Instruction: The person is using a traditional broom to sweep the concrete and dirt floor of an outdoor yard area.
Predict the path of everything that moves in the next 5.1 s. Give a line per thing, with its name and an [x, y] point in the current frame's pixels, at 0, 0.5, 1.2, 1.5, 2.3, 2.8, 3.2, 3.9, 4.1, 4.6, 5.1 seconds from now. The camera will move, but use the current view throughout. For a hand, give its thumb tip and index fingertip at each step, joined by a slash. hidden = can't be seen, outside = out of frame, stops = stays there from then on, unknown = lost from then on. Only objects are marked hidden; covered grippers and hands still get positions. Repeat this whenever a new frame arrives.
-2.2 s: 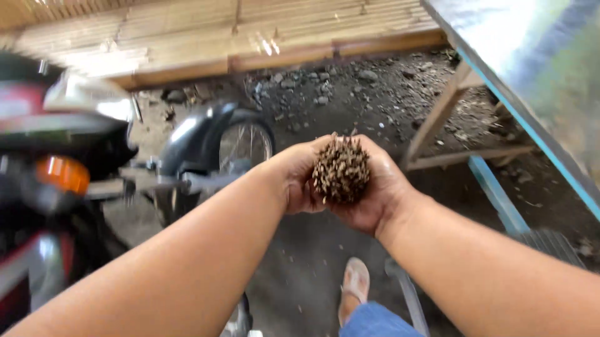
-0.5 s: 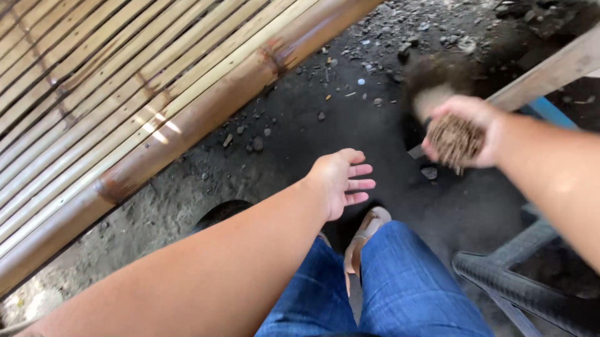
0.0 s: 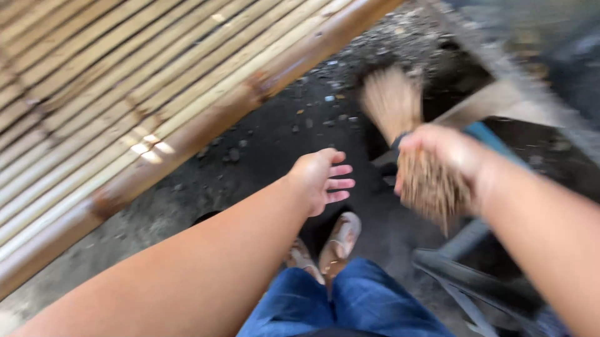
brown stick broom with black band: [411, 142] [393, 177] [340, 168] [399, 215] [383, 202] [383, 231] [379, 166] [326, 188] [348, 248] [224, 204] [392, 281]
left hand: [338, 155]/[345, 159] [312, 166]/[319, 169] [294, 173]/[304, 175] [304, 171]/[314, 174] [317, 161]/[322, 165] [314, 177]/[319, 177] [292, 185]/[299, 185] [268, 182]/[277, 183] [251, 190]/[263, 190] [210, 233]/[223, 230] [304, 222]/[313, 246]
right hand: [407, 143]/[400, 166] [401, 193]/[401, 219] [343, 181]/[352, 191] [406, 236]/[418, 242] [387, 221]/[391, 184] [382, 240]/[391, 223] [383, 160]/[381, 166] [322, 192]/[332, 165] [345, 262]/[345, 224] [233, 215]/[216, 191] [407, 312]/[385, 245]

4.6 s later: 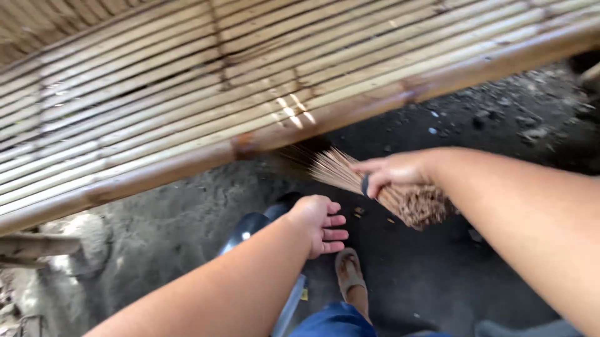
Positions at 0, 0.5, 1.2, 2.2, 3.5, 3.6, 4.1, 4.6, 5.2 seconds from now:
brown stick broom with black band: [361, 182] [582, 305] outside outside outside outside outside outside outside
left hand: [333, 204]/[341, 207] [436, 226]/[434, 253] [487, 274]/[466, 290] [593, 330]/[550, 333] outside outside [477, 326]/[454, 335] outside outside/[484, 328]
right hand: [373, 193]/[352, 170] outside/[562, 272] outside outside outside outside outside outside outside

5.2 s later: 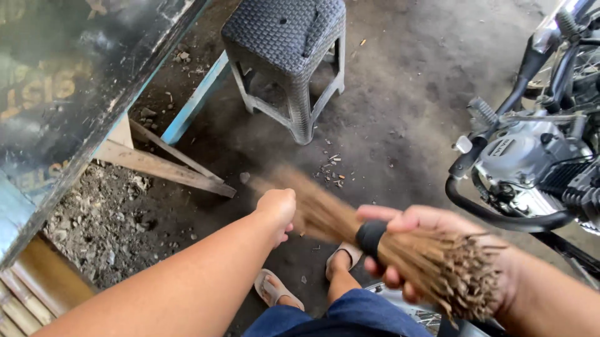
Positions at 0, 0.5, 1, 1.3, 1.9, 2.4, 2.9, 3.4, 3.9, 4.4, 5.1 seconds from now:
brown stick broom with black band: [367, 236] [422, 179] [366, 183] [439, 117] [421, 181] [353, 215] [344, 295] [372, 308] [378, 250] [387, 260] [446, 152]
left hand: [291, 197]/[293, 203] [318, 197]/[315, 201] [318, 177]/[317, 181] [342, 163]/[336, 169] [459, 188]/[453, 206] [370, 226]/[363, 239] [376, 301]/[362, 335] [394, 318]/outside [393, 263]/[395, 280] [415, 269]/[400, 293] [465, 151]/[464, 174]
right hand: [397, 229]/[364, 216] [440, 175]/[416, 168] [376, 166]/[363, 183] [451, 104]/[436, 102] [462, 179]/[420, 186] [371, 209]/[354, 205] [358, 289]/[337, 285] [385, 307]/[359, 301] [387, 244]/[385, 231] [422, 259]/[401, 256] [475, 136]/[456, 138]

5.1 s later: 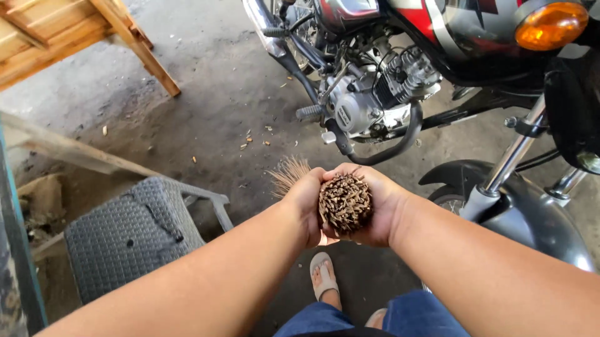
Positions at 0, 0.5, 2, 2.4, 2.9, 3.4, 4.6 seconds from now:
brown stick broom with black band: [328, 195] [307, 173] [301, 172] [307, 178] [302, 180] [307, 182] [311, 176]
left hand: [333, 175]/[352, 187] [311, 157]/[326, 168] [306, 156]/[317, 169] [311, 160]/[323, 175] [308, 163]/[318, 174] [312, 165]/[323, 179] [314, 157]/[327, 173]
right hand: [327, 173]/[323, 188] [303, 153]/[302, 168] [298, 149]/[296, 164] [304, 158]/[300, 173] [299, 157]/[298, 169] [305, 162]/[302, 175] [309, 154]/[307, 166]

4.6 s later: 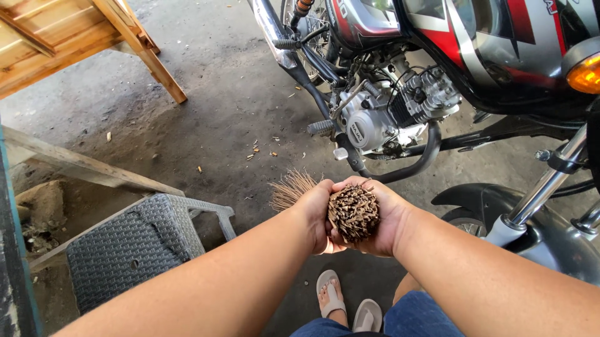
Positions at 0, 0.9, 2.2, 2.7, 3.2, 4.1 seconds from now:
brown stick broom with black band: [335, 206] [378, 226] [321, 201] [315, 210] [291, 125] [276, 88]
left hand: [336, 182]/[351, 202] [393, 206]/[407, 229] [329, 181]/[338, 198] [323, 174]/[344, 191] [276, 121]/[303, 115] [271, 72]/[289, 84]
right hand: [335, 185]/[333, 198] [403, 207]/[389, 230] [322, 183]/[316, 199] [309, 179]/[295, 201] [276, 117]/[274, 130] [265, 58]/[255, 77]

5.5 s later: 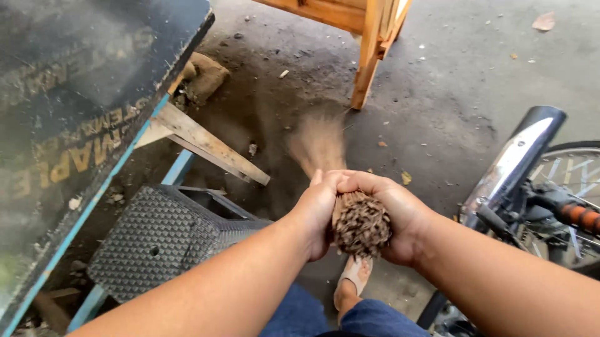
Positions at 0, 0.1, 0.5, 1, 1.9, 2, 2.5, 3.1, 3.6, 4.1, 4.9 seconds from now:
brown stick broom with black band: [345, 192] [330, 192] [328, 114] [278, 40] [259, 40] [274, 30] [238, 27] [246, 3] outside [336, 81] [423, 87]
left hand: [343, 174]/[345, 170] [341, 172]/[345, 185] [328, 87]/[319, 96] [283, 19]/[280, 28] [254, 29]/[257, 42] [269, 17]/[275, 23] [251, 34]/[244, 59] [280, 65]/[273, 71] [290, 73]/[281, 77] [277, 107]/[282, 103] [370, 102]/[376, 118]
right hand: [344, 179]/[328, 183] [336, 173]/[322, 191] [323, 89]/[311, 97] [277, 13]/[264, 25] [255, 19]/[248, 29] [275, 9]/[269, 19] [244, 2]/[234, 10] outside outside [353, 65]/[347, 69] [456, 76]/[432, 72]

